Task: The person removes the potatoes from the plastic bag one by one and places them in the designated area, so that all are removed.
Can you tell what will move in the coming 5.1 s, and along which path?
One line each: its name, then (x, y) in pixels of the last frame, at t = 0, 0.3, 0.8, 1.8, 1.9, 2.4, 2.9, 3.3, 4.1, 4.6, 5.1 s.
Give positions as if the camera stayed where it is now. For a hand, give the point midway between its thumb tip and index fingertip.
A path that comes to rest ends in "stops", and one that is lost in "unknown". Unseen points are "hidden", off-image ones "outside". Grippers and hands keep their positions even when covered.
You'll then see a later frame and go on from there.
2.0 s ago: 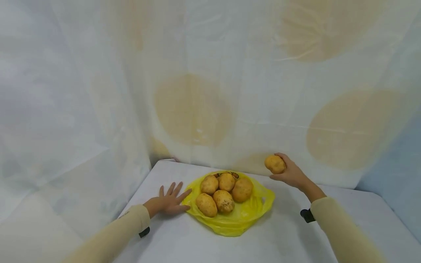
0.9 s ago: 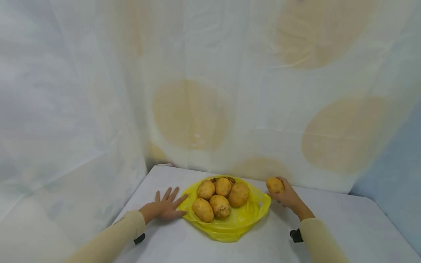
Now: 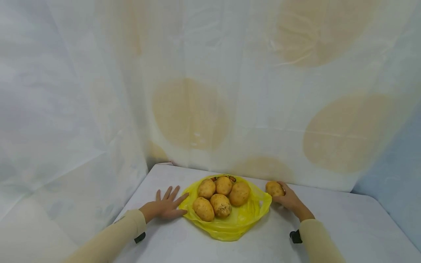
right hand: (276, 191) (276, 190) (276, 190) (276, 191) (276, 190) (276, 190) (276, 190) (276, 190) (287, 183) (301, 181) (303, 180)

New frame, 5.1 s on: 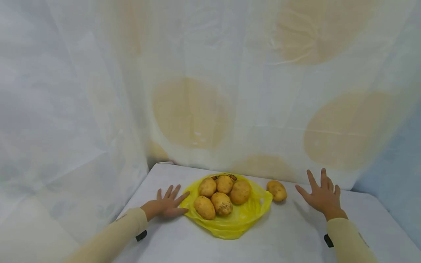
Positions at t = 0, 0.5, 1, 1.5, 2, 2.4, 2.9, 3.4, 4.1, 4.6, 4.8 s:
right hand: (303, 179) (298, 173) (286, 167) (270, 168) (255, 174) (246, 178) (240, 184) (238, 187) (237, 191) stops

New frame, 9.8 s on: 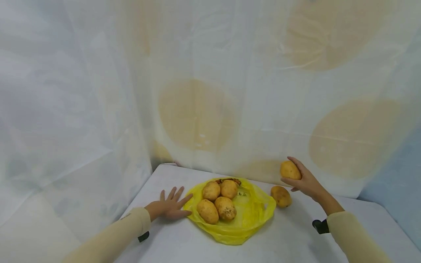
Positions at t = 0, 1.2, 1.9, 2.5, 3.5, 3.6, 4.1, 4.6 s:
yellow potato: (291, 171) (302, 184) (303, 194) (299, 196) stops
right hand: (286, 168) (300, 184) (302, 193) (297, 196) stops

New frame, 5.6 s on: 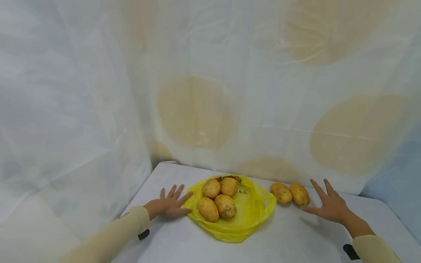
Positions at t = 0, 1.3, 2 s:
right hand: (308, 192) (260, 176) (240, 178)

